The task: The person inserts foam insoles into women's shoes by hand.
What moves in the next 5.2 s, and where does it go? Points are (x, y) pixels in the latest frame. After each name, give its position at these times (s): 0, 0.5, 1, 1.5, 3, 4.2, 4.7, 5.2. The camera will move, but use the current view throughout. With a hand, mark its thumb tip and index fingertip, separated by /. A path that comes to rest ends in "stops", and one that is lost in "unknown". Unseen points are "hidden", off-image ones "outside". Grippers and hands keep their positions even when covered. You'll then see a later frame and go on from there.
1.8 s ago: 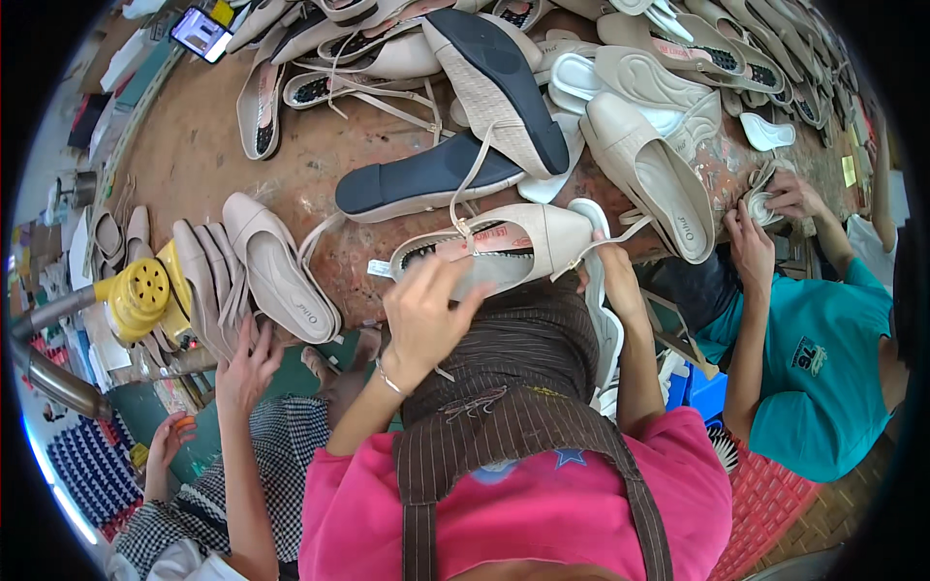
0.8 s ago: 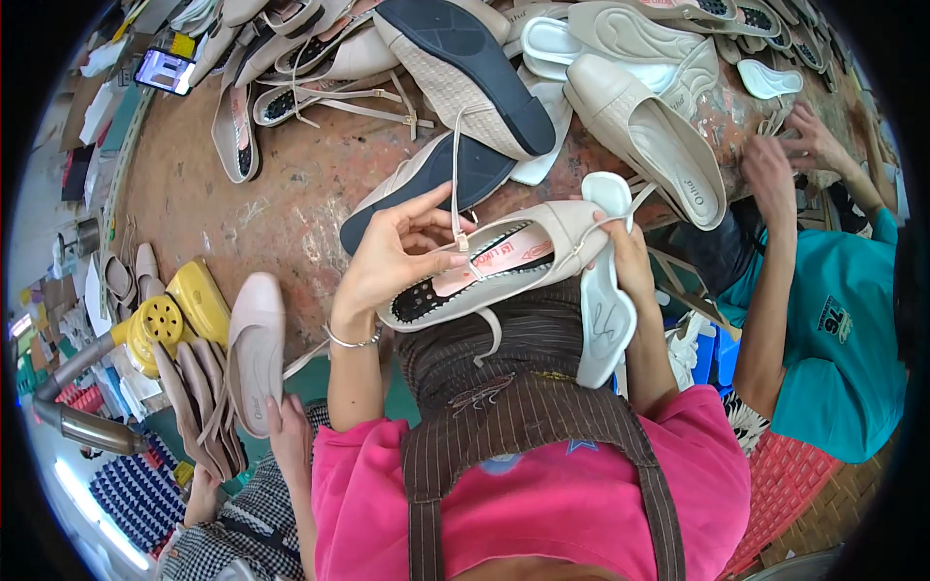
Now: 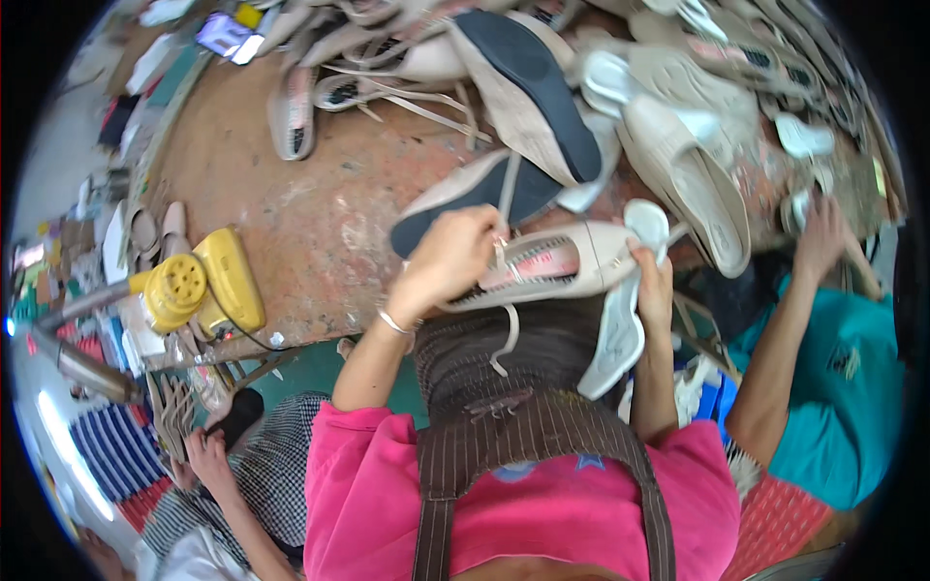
beige strap shoe: (538, 264) (534, 261) (524, 265) (464, 235) (467, 272) (472, 220) (481, 216) (476, 212)
beige strap shoe: (472, 200) (472, 200) (481, 208) (283, 213) stops
white and beige foam insole: (625, 301) (627, 292) (617, 296) (566, 270) (485, 267) (485, 259) (486, 248) (483, 237)
left hand: (495, 236)/(496, 234) (397, 146)/(379, 98) (446, 260)/(440, 211) (410, 276)/(392, 244) (416, 279)/(398, 268) (519, 337)/(507, 302) (516, 336)/(510, 300) (517, 332)/(512, 297)
right hand: (635, 241)/(620, 223) (632, 238)/(619, 225) (617, 240)/(606, 244) (539, 226)/(549, 196) (438, 287)/(425, 280) (483, 300)/(466, 273) (476, 271)/(469, 226) (469, 258)/(463, 210)

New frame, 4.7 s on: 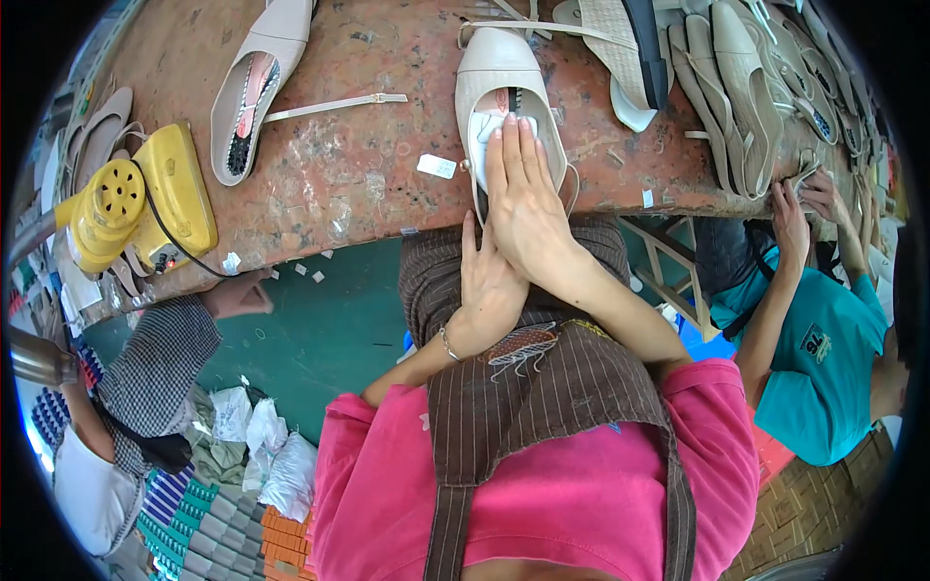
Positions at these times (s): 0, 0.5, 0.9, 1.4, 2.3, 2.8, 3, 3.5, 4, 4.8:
beige strap shoe: (504, 116) (502, 110) (500, 111) (490, 112) (319, 162) stops
beige strap shoe: (628, 46) (628, 46) (628, 46) (628, 46) (496, 106) (491, 107) (479, 128) (472, 134) (472, 134) (525, 163)
white and beige foam insole: (506, 153) (505, 139) (503, 140) (448, 150) (322, 186) stops
white and beige foam insole: hidden hidden hidden hidden (641, 58) (611, 51) (628, 93) (649, 110) (715, 115) (655, 161)
white and beige foam insole: hidden hidden hidden hidden (621, 93) (583, 68) (602, 118) (652, 80) (627, 81) (558, 20)
left hand: (526, 256)/(523, 215) (529, 252)/(527, 211) (520, 255)/(520, 225) (524, 245)/(521, 197) (465, 183)/(435, 141) (462, 181)/(426, 122) (451, 195)/(414, 132) (588, 234)/(607, 160) (565, 159)/(547, 96) (496, 222)/(520, 203)
right hand: (496, 176)/(499, 123) (491, 161)/(494, 104) (480, 157)/(482, 110) (474, 128)/(482, 107) (603, 109)/(615, 93) (627, 64)/(642, 49) (650, 127)/(632, 87) (630, 168)/(643, 116) (720, 127)/(707, 104) (687, 215)/(622, 112)

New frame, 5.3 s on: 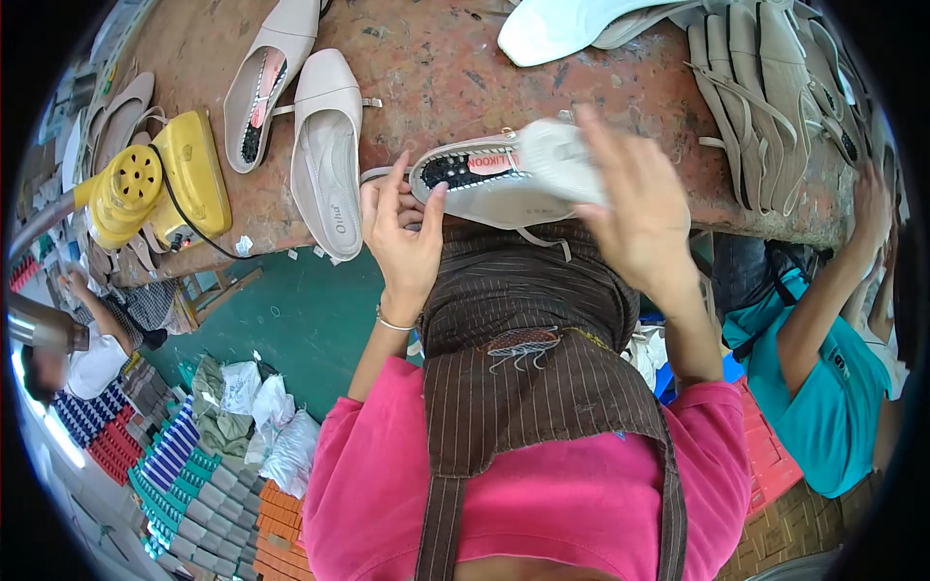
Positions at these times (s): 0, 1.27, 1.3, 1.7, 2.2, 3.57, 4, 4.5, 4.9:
beige strap shoe: (501, 182) (527, 177) (534, 169) (602, 146) (605, 136) (607, 126) (594, 133) (310, 141) (315, 162)
white and beige foam insole: (570, 163) (547, 168) (554, 163) (593, 185) (603, 163) (604, 151) (586, 147) (314, 165) (320, 187)
white and beige foam insole: (574, 23) (574, 23) (574, 23) (574, 23) (574, 23) (574, 23) (574, 23) (586, 0) (639, 105)
left hand: (436, 189)/(409, 158) (438, 174)/(437, 177) (450, 184)/(447, 187) (568, 255)/(551, 255) (569, 273)/(575, 239) (573, 251)/(590, 204) (571, 222)/(562, 206) (369, 212)/(351, 227) (269, 126)/(254, 120)
right hand: (571, 208)/(589, 111) (527, 179)/(520, 161) (542, 160)/(541, 144) (611, 202)/(615, 170) (574, 164)/(590, 120) (581, 140)/(592, 120) (658, 27)/(650, 34) (604, 9)/(630, 23) (655, 88)/(627, 47)

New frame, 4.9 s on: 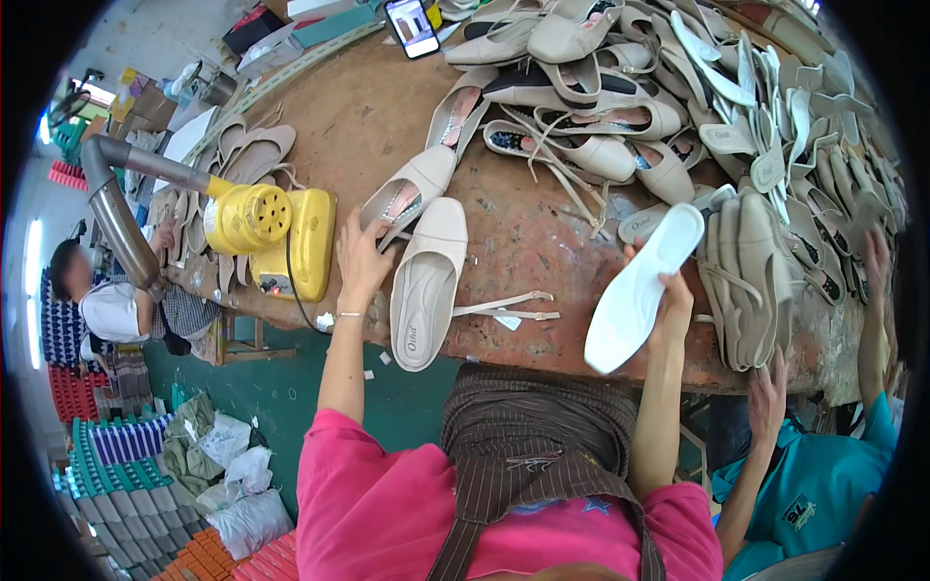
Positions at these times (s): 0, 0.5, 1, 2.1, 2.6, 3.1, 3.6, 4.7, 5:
beige strap shoe: (405, 196) (353, 128) (581, 327) (573, 328) (599, 302) (605, 294) (604, 292) (593, 278) (397, 253)
white and beige foam insole: (644, 288) (698, 336) (624, 340) (583, 325) (609, 298) (589, 355) (596, 306) (586, 288) (396, 271)
white and beige foam insole: (668, 215) (668, 215) (668, 215) (668, 215) (668, 215) (668, 215) (668, 215) (681, 205) (687, 203)
left hand: (385, 238)/(377, 228) (361, 222)/(356, 215) (523, 348)/(505, 311) (505, 309)/(504, 314) (591, 403)/(595, 367) (585, 404)/(594, 367) (584, 394)/(593, 360) (567, 354)/(554, 350) (433, 329)/(421, 337)
right hand: (661, 275)/(649, 242) (743, 327)/(713, 288) (592, 354)/(587, 333) (572, 349)/(557, 331) (618, 301)/(650, 262) (589, 376)/(590, 353) (602, 305)/(610, 276) (675, 236)/(672, 206) (688, 216)/(683, 200)

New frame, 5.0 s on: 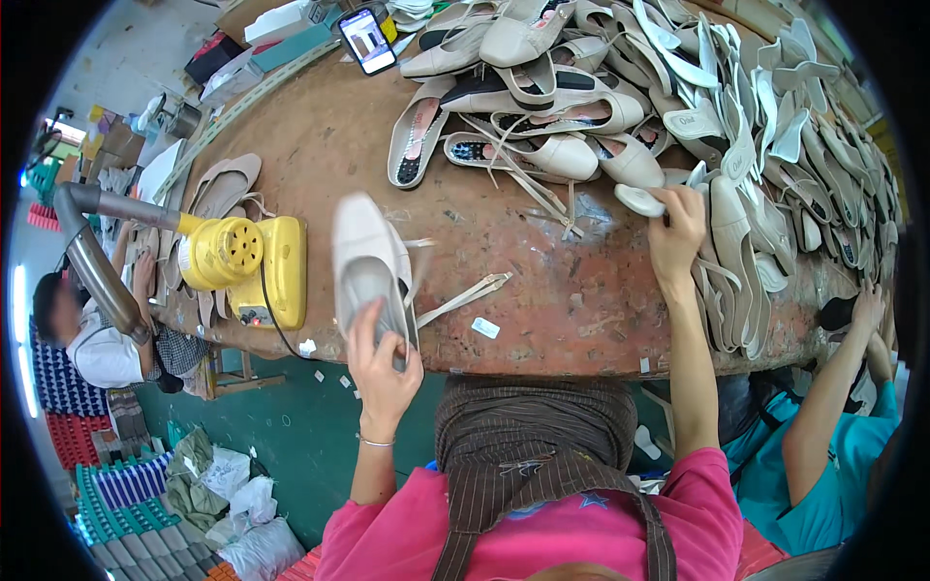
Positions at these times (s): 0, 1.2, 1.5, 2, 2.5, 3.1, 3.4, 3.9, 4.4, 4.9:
beige strap shoe: (369, 276) (312, 285) stops
beige strap shoe: (526, 32) (526, 17) (518, 109) (528, 322) (526, 332) (531, 331) (530, 324) (567, 292) stops
white and beige foam insole: (369, 295) (319, 303) (309, 304) stops
white and beige foam insole: (657, 198) (577, 373) (600, 376) (621, 304) (541, 336) (544, 331) (545, 318) (556, 346) (565, 314) (560, 305)
left hand: (413, 348)/(402, 358) (521, 50)/(520, 15) (530, 139)/(537, 109) (556, 353)/(559, 326) (471, 338)/(453, 316) (457, 316)/(456, 319) (463, 323)/(458, 331) (552, 408)/(556, 372) (555, 400)/(555, 366) (556, 395)/(556, 360)
right hand: (659, 208)/(653, 193) (595, 331)/(561, 321) (637, 324)/(593, 311) (632, 330)/(627, 294) (497, 344)/(489, 329) (491, 361)/(474, 343) (530, 333)/(522, 317) (552, 367)/(554, 346) (555, 302)/(564, 269) (549, 295)/(563, 269)

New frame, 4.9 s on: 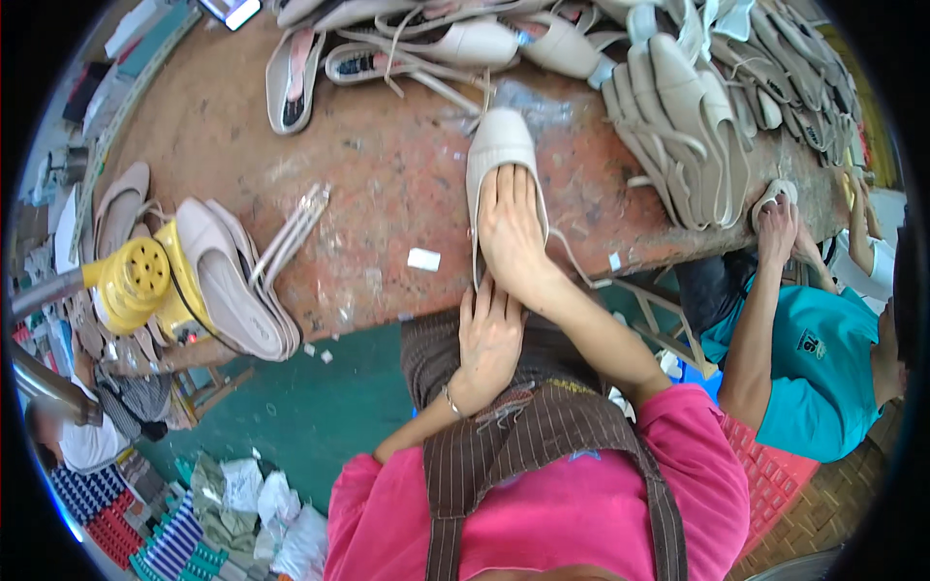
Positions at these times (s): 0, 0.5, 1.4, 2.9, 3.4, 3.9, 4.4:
beige strap shoe: (504, 196) (498, 185) (214, 270) (220, 283) stops
beige strap shoe: outside outside outside (465, 210) (456, 244) (456, 255) (450, 257)
white and beige foam insole: (506, 213) (498, 204) (222, 287) (227, 302) stops
white and beige foam insole: outside outside outside (732, 123) (638, 198) (505, 180) (456, 252)
left hand: (525, 312)/(516, 275) (513, 265)/(506, 242) (263, 279)/(239, 285) (385, 244)/(386, 241) (460, 294)/(442, 270) (416, 311)/(370, 297) (391, 288)/(363, 273)
right hand: (490, 204)/(500, 171) (559, 211)/(540, 184) outside (776, 99)/(720, 35) (662, 174)/(641, 138) (543, 206)/(527, 161) (427, 286)/(408, 273)

